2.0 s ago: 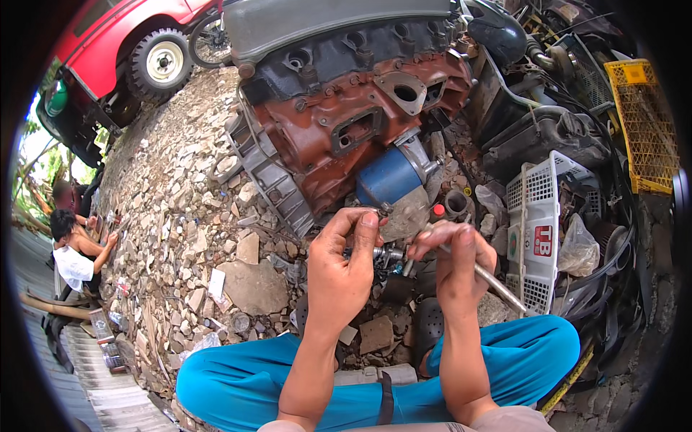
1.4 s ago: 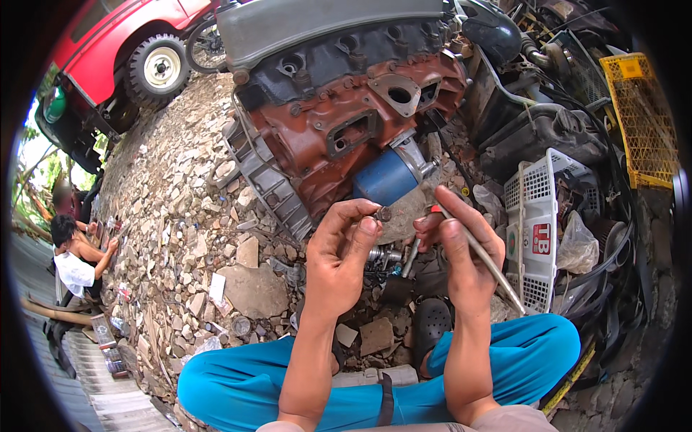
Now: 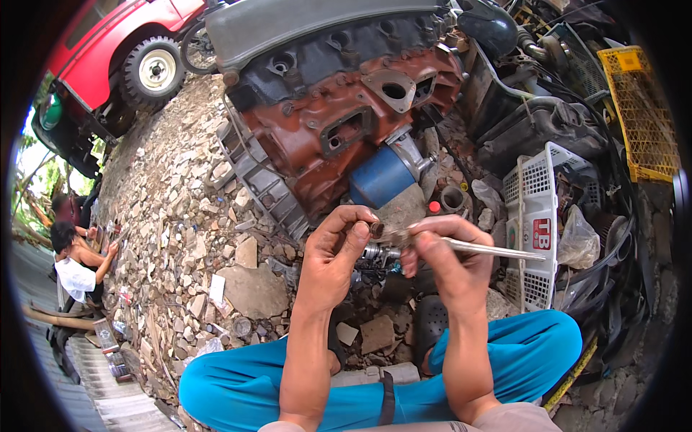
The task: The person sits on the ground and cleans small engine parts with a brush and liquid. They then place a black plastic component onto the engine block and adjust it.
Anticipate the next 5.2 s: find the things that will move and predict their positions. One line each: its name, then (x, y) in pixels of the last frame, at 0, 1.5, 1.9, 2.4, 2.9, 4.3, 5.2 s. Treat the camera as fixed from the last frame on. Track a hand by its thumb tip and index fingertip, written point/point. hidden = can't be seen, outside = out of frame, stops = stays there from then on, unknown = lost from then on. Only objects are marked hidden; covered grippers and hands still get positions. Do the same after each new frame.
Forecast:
thin long-handled brush: (467, 246) (463, 236) (466, 239) (458, 235) (455, 240) (427, 262) (419, 257)
small metal bolt: (376, 229) (370, 230) (365, 227) (359, 228) (357, 227) (373, 215) (360, 209)
left hand: (363, 225)/(370, 218) (358, 230)/(367, 221) (351, 227)/(362, 215) (345, 227)/(357, 217) (350, 227)/(355, 214) (367, 226)/(362, 210) (355, 219)/(351, 207)
right hand: (421, 236)/(411, 227) (413, 224)/(403, 221) (414, 224)/(406, 217) (410, 220)/(403, 212) (407, 222)/(402, 214) (388, 230)/(393, 217) (378, 230)/(382, 215)

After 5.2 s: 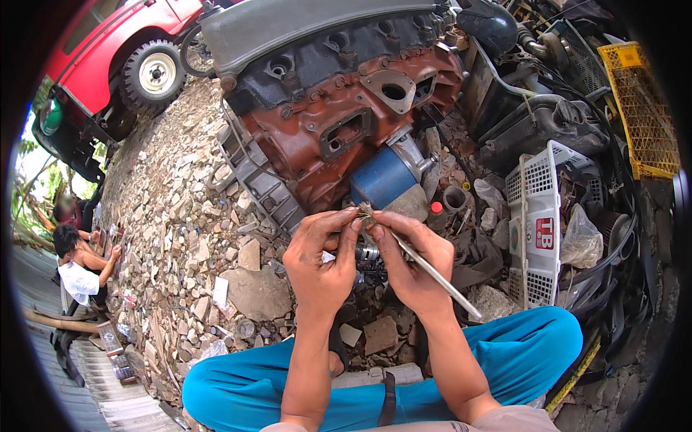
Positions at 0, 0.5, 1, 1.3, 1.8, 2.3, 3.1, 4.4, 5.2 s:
thin long-handled brush: (419, 260) (427, 253) (421, 251) (452, 249) (449, 262) (453, 246) (451, 237) (448, 246) (457, 250)
small metal bolt: (360, 213) (346, 204) (330, 204) (340, 220) (353, 220) (363, 221) (367, 223) (374, 227) (384, 225)
left hand: (355, 223)/(351, 210) (337, 216)/(331, 205) (322, 219)/(311, 203) (337, 232)/(325, 206) (340, 229)/(344, 206) (350, 229)/(355, 214) (356, 229)/(362, 219) (361, 241)/(363, 222) (364, 238)/(373, 221)
right hand: (378, 234)/(382, 219) (384, 228)/(383, 218) (381, 229)/(382, 218) (409, 221)/(410, 203) (401, 235)/(400, 219) (401, 226)/(398, 216) (401, 224)/(399, 216) (405, 219)/(400, 201) (424, 218)/(417, 198)

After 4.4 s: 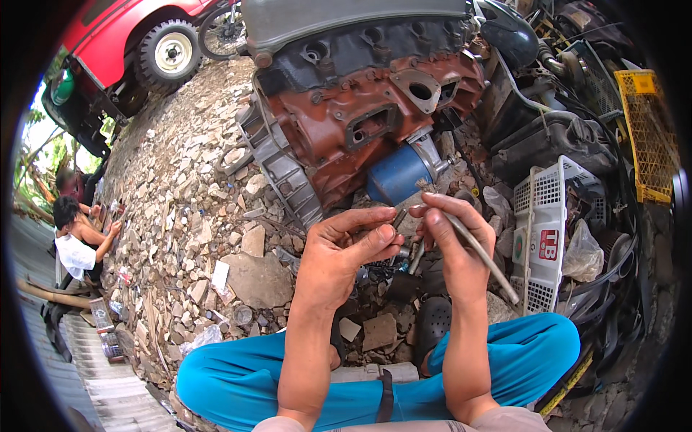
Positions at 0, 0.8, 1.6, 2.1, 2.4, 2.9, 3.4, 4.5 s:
thin long-handled brush: (471, 241) (481, 245) (443, 283) (454, 275) (460, 272) (440, 283) (420, 237) (423, 278)
small metal bolt: (399, 218) (410, 216) (378, 203) (373, 199) (380, 201) (371, 197) (312, 189) hidden
left hand: (387, 231)/(388, 212) (390, 227)/(399, 212) (361, 215)/(366, 204) (355, 209)/(357, 193) (366, 211)/(365, 193) (356, 206)/(354, 190) (298, 188)/(305, 187) (368, 274)/(377, 284)
right hand: (430, 213)/(426, 195) (451, 213)/(444, 193) (415, 240)/(388, 229) (420, 242)/(444, 211) (422, 242)/(437, 226) (398, 245)/(405, 232) (398, 245)/(405, 245) (378, 291)/(382, 283)

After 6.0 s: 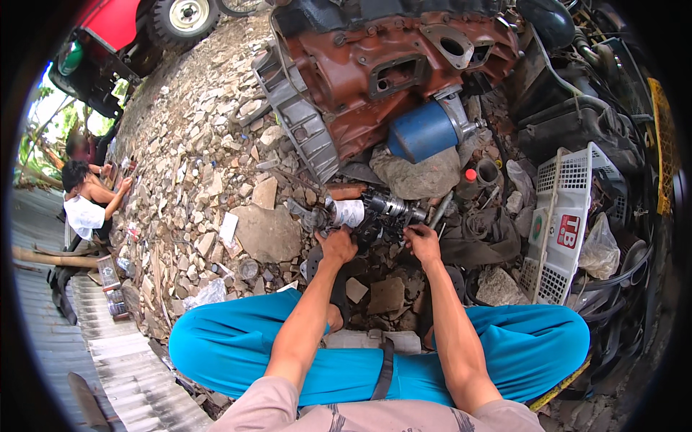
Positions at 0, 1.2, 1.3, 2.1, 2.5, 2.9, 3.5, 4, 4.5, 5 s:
small metal bolt: (403, 245) (436, 95) (436, 94) hidden hidden hidden hidden hidden hidden hidden
black engine mount component: (348, 240) (418, 99) (414, 95) (419, 56) (423, 54) (422, 53) (413, 59) (407, 53) (402, 53) (409, 57)
left hand: (353, 240)/(347, 232) (379, 97)/(373, 90) (377, 90)/(371, 84) (385, 81)/(377, 73) (388, 83)/(378, 74) (381, 75)/(362, 76) (376, 66)/(382, 114) (383, 62)/(386, 99) (382, 65)/(391, 91) (383, 64)/(386, 90)
right hand: (406, 229)/(405, 230) (448, 91)/(442, 85) (445, 88)/(439, 82) (417, 86)/(410, 91) (418, 86)/(412, 88) (414, 77)/(406, 83) (414, 81)/(407, 85) (416, 83)/(411, 87) (418, 79)/(412, 85) (427, 88)/(426, 82)

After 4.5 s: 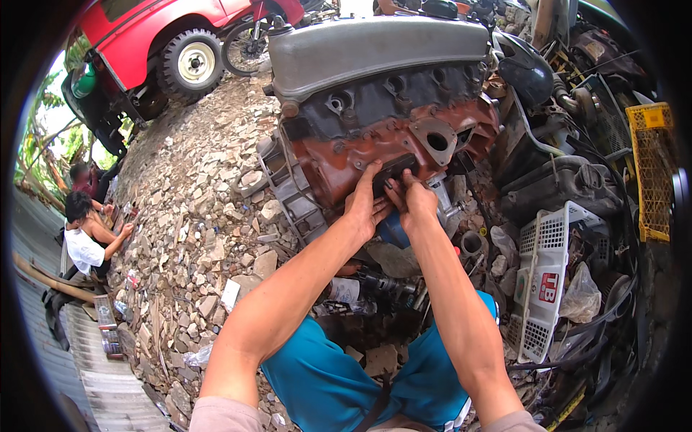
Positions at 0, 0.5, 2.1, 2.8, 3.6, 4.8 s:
right hand: (408, 170)/(402, 175) (415, 182)/(414, 175) (401, 168)/(396, 179) (394, 177)/(399, 175) (394, 181)/(400, 178) (396, 172)/(401, 181)

